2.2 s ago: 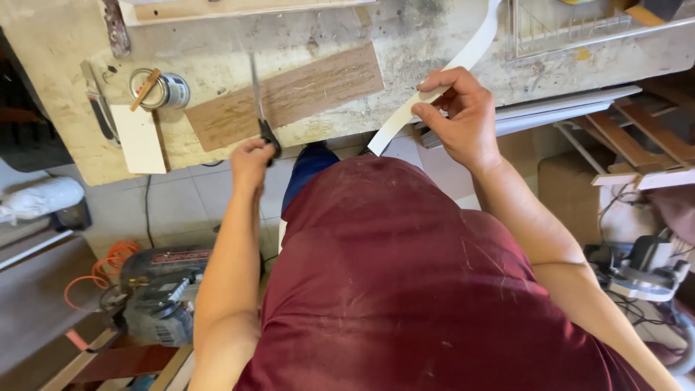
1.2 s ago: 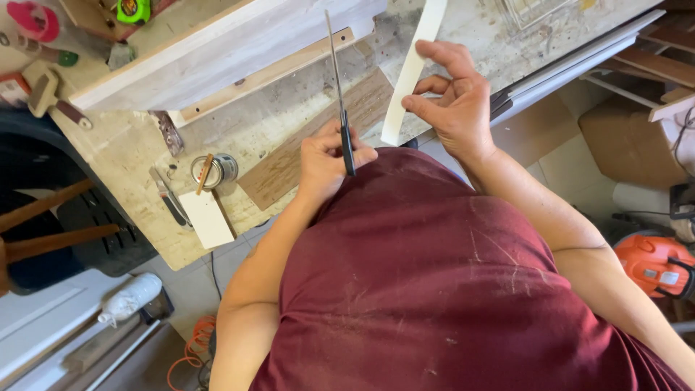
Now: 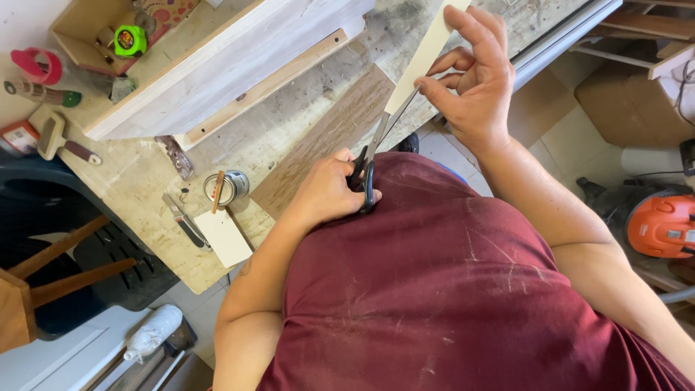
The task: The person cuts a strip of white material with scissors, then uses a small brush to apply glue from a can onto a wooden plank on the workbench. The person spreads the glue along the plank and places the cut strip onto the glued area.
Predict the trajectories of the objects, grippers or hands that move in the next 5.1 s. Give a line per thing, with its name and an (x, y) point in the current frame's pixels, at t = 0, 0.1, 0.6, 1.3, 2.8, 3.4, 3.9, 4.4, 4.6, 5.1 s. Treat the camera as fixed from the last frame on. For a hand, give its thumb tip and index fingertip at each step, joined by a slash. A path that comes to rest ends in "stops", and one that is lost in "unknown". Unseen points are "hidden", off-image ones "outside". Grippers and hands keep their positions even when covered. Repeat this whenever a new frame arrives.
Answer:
right hand: (415, 76)/(451, 14) (418, 78)/(450, 18) (416, 84)/(445, 21) (417, 81)/(444, 15) (414, 81)/(441, 19) (412, 84)/(442, 19) (412, 85)/(443, 20) (412, 86)/(445, 21) (407, 92)/(434, 29) (407, 92)/(434, 31)

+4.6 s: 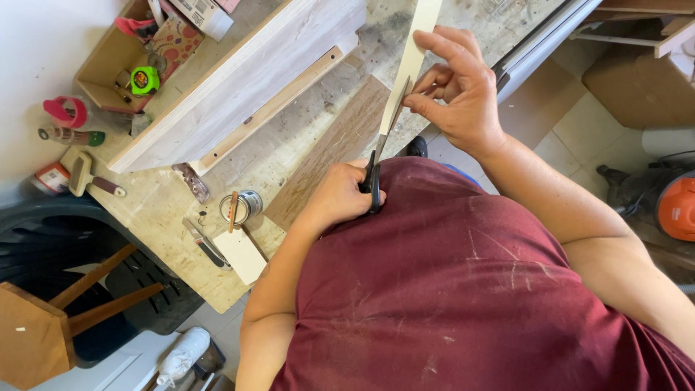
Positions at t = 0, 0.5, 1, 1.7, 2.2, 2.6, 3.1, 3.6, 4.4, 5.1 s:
black-handled scissors: (378, 152) (379, 153) (369, 157) (373, 161) (373, 165) (373, 164) (375, 165) (375, 163) (386, 153) (381, 160)
left hand: (381, 197)/(362, 203) (384, 192)/(354, 196) (367, 196)/(349, 206) (375, 200)/(355, 201) (377, 198)/(352, 199) (378, 195)/(353, 201) (382, 197)/(363, 201) (384, 191)/(358, 197) (389, 194)/(372, 200) (390, 194)/(374, 201)
right hand: (401, 99)/(419, 37) (402, 99)/(420, 40) (423, 62)/(435, 25) (420, 78)/(431, 40) (422, 79)/(433, 42) (422, 77)/(434, 41) (414, 86)/(422, 51) (411, 83)/(419, 50) (407, 96)/(415, 37) (408, 100)/(416, 41)

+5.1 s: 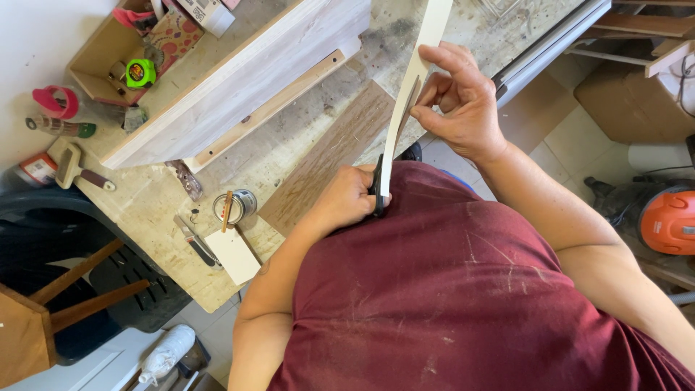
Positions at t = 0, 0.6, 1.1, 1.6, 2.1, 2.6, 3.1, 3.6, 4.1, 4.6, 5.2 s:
left hand: (388, 200)/(372, 207) (392, 200)/(380, 205) (393, 199)/(383, 204) (397, 196)/(372, 203) (379, 195)/(353, 205) (387, 199)/(353, 200) (387, 197)/(363, 205) (385, 198)/(357, 201) (383, 199)/(365, 207) (381, 200)/(350, 205) (369, 199)/(361, 205)
right hand: (410, 109)/(422, 52) (406, 117)/(416, 62) (406, 118)/(421, 58) (405, 119)/(419, 58) (434, 63)/(450, 34) (410, 93)/(417, 69) (416, 96)/(422, 69) (415, 96)/(419, 71) (413, 98)/(420, 71) (426, 81)/(429, 94) (414, 99)/(415, 113)

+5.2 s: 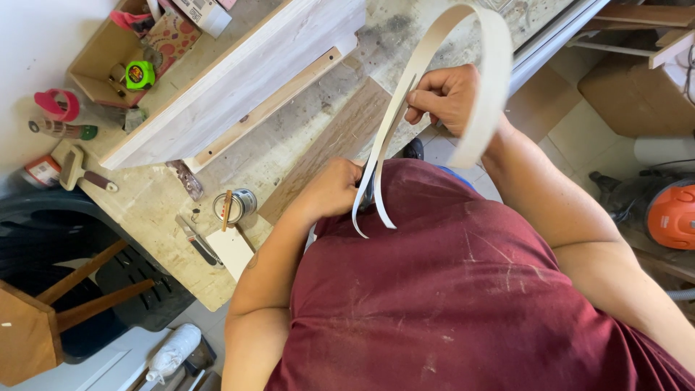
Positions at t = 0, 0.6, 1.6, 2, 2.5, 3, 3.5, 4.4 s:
black-handled scissors: (369, 172) (371, 173) (375, 153) (373, 156) (372, 163) stops
white edge-banding strip: (410, 76) (410, 78) (411, 81) (410, 86) (407, 89) (407, 96) (404, 103) (399, 105)
left hand: (365, 196)/(357, 203) (369, 195)/(345, 194) (364, 190)/(342, 184) (362, 192)/(341, 186) (375, 197)/(362, 204) (369, 200)/(348, 205) (377, 199)/(363, 204) (379, 194)/(356, 202)
right hand: (408, 96)/(409, 110) (411, 102)/(411, 116) (404, 105)/(404, 117) (407, 104)/(407, 117) (404, 107)/(404, 120) (422, 85)/(425, 99) (413, 104)/(412, 113) (407, 105)/(409, 116)

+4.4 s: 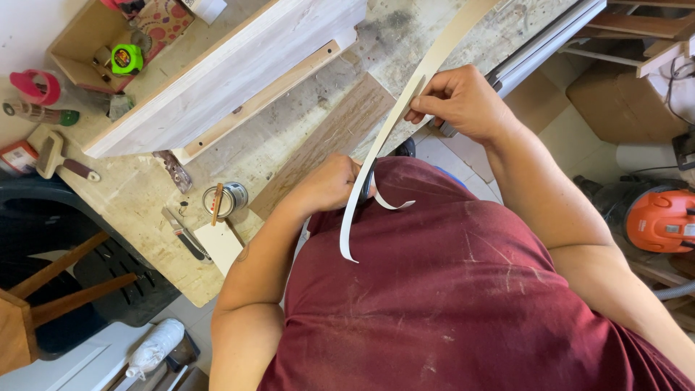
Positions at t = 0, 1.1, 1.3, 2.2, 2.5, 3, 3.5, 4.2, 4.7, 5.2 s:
black-handled scissors: (371, 163) (370, 163) (370, 163) (372, 159) (370, 162) (375, 160) (376, 158) (384, 151) (384, 147) (386, 144)
white edge-banding strip: (401, 102) (397, 109) (397, 109) (391, 119) (387, 123) (382, 136) (376, 146) (357, 190) (334, 198) (323, 222)
left hand: (377, 192)/(353, 199) (370, 189)/(357, 199) (368, 191)/(367, 200) (367, 187)/(343, 187) (376, 188)/(351, 196) (379, 189)/(364, 194) (385, 187)/(350, 192) (391, 184)/(361, 184) (387, 177)/(362, 181) (386, 180)/(364, 185)
right hand: (410, 103)/(411, 114) (418, 92)/(419, 105) (417, 92)/(419, 106) (406, 108)/(400, 119) (425, 80)/(426, 96) (416, 97)/(412, 107) (416, 98)/(412, 109) (405, 116)/(401, 124) (412, 110)/(409, 116) (416, 94)/(412, 100)

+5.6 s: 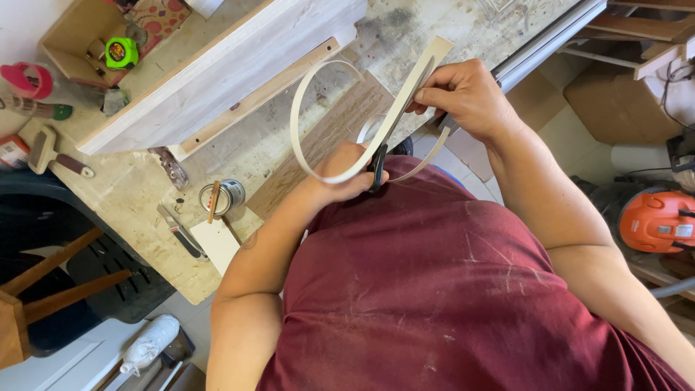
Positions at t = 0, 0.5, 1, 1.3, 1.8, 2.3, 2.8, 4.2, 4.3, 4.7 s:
black-handled scissors: (384, 143) (386, 134) (388, 133) (386, 121) (312, 108) (282, 143) (371, 125) (451, 51) stops
white edge-banding strip: (331, 180) (323, 174) (324, 171) (296, 100) (296, 100) (296, 100) (296, 100) (305, 110) (296, 116) (316, 148)
white edge-banding strip: hidden hidden hidden (418, 138) (373, 115) (397, 70) (424, 20) stops
left hand: (388, 177)/(361, 174) (391, 178)/(364, 168) (393, 170)/(372, 168) (392, 164)/(365, 171) (351, 135)/(348, 142) (325, 150)/(319, 155) (398, 155)/(378, 137) (350, 134)/(344, 121) (344, 139)/(339, 127) (342, 162)/(330, 149)
right hand: (416, 96)/(410, 101) (408, 104)/(402, 110) (406, 101)/(401, 107) (405, 94)/(407, 107) (453, 22)/(455, 36) unknown

